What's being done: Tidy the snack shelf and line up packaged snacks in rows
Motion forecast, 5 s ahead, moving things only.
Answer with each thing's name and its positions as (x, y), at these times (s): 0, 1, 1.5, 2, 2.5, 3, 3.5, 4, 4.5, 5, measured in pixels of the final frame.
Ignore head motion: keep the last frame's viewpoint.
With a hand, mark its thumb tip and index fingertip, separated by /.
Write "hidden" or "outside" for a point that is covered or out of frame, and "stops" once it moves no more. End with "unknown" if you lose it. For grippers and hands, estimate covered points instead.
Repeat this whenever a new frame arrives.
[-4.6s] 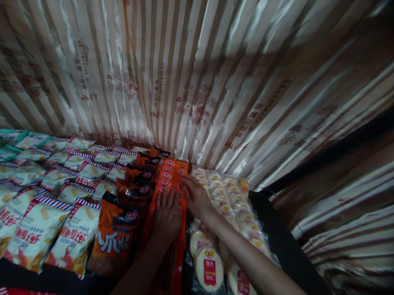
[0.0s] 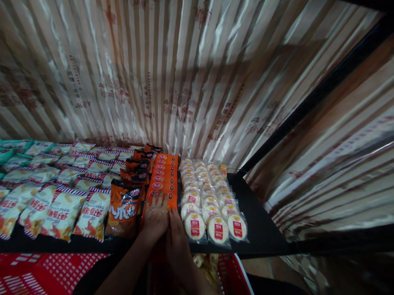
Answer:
left hand: (164, 209)/(166, 195) (162, 203)/(165, 194) (160, 202)/(163, 193) (160, 198)/(160, 187) (162, 199)/(165, 188) (162, 200)/(164, 189) (163, 203)/(164, 190) (167, 203)/(165, 192) stops
right hand: (171, 229)/(170, 212) (166, 219)/(166, 202) (167, 213)/(167, 197) (166, 213)/(166, 198) (164, 212)/(164, 198) (168, 211)/(167, 194) (168, 199)/(166, 185) (162, 183)/(165, 175) (160, 181)/(163, 173) (160, 181)/(163, 172)

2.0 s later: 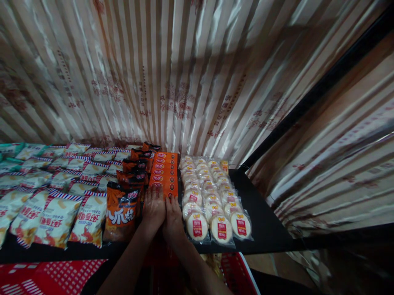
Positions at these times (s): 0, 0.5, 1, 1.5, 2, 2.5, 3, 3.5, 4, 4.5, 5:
left hand: (160, 198)/(159, 186) (162, 199)/(165, 188) (162, 201)/(164, 189) (163, 204)/(164, 189) (167, 204)/(165, 192) (169, 204)/(165, 192) (169, 203)/(165, 192) (170, 200)/(166, 189) (169, 200)/(166, 189) (168, 197)/(166, 187) (167, 194)/(166, 185)
right hand: (167, 213)/(166, 198) (165, 213)/(164, 198) (169, 211)/(167, 194) (169, 199)/(166, 185) (161, 183)/(164, 175) (159, 180)/(162, 172) (159, 181)/(162, 171) (159, 180)/(161, 172) (159, 181)/(161, 171) (177, 177)/(175, 169) (228, 197)/(224, 189)

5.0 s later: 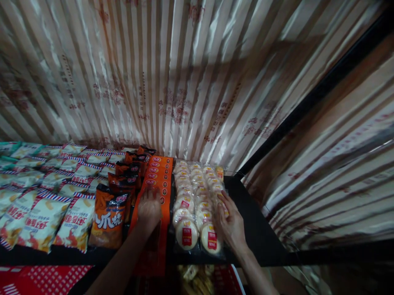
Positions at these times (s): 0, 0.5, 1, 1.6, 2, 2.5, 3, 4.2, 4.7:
left hand: (159, 198)/(158, 189) (206, 244)/(209, 225) (217, 256)/(222, 234) (214, 257)/(219, 233) (213, 256)/(220, 233) (211, 255)/(217, 232) stops
right hand: (219, 205)/(216, 196) (222, 210)/(220, 198) (192, 187)/(192, 175) (183, 180)/(187, 170) (183, 180)/(187, 170) (182, 180)/(185, 170) (180, 179)/(183, 169) (195, 178)/(195, 168) (203, 197)/(202, 189)

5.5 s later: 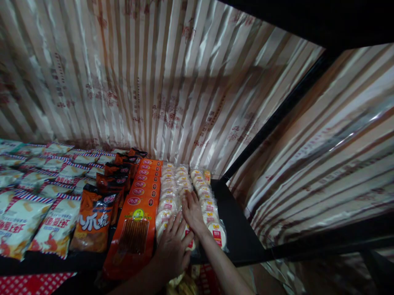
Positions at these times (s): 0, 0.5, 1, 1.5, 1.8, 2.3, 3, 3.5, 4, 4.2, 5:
left hand: (191, 252)/(195, 231) (187, 248)/(193, 226) (190, 250)/(194, 232) (187, 242)/(190, 224) (162, 221)/(165, 206) (164, 260)/(166, 238) (172, 253)/(169, 232) (177, 250)/(169, 224) (177, 246)/(167, 221) (177, 245)/(167, 220) (145, 221)/(145, 206)
right hand: (185, 198)/(186, 192) (186, 198)/(189, 191) (170, 198)/(170, 186) (194, 206)/(193, 193) (197, 245)/(196, 227) (190, 244)/(193, 225) (191, 231)/(194, 217) (189, 225)/(194, 211) (187, 222)/(194, 208) stops

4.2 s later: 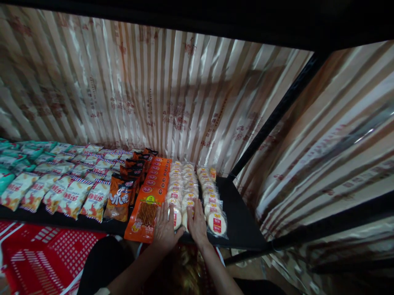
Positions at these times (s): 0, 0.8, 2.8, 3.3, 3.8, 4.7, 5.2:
left hand: (181, 226)/(172, 205) (156, 205)/(156, 194) (155, 208)/(161, 197) (146, 193)/(151, 191) (156, 191)/(158, 187) (161, 184)/(162, 179) (162, 185)/(162, 180)

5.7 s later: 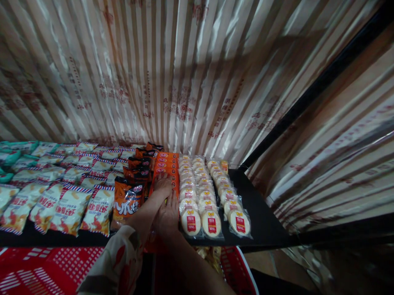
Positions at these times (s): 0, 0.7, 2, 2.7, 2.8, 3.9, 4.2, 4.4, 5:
left hand: (173, 184)/(172, 179) (172, 181)/(173, 175) (178, 176)/(178, 170) (176, 174)/(176, 166) (174, 173)/(175, 166) unknown

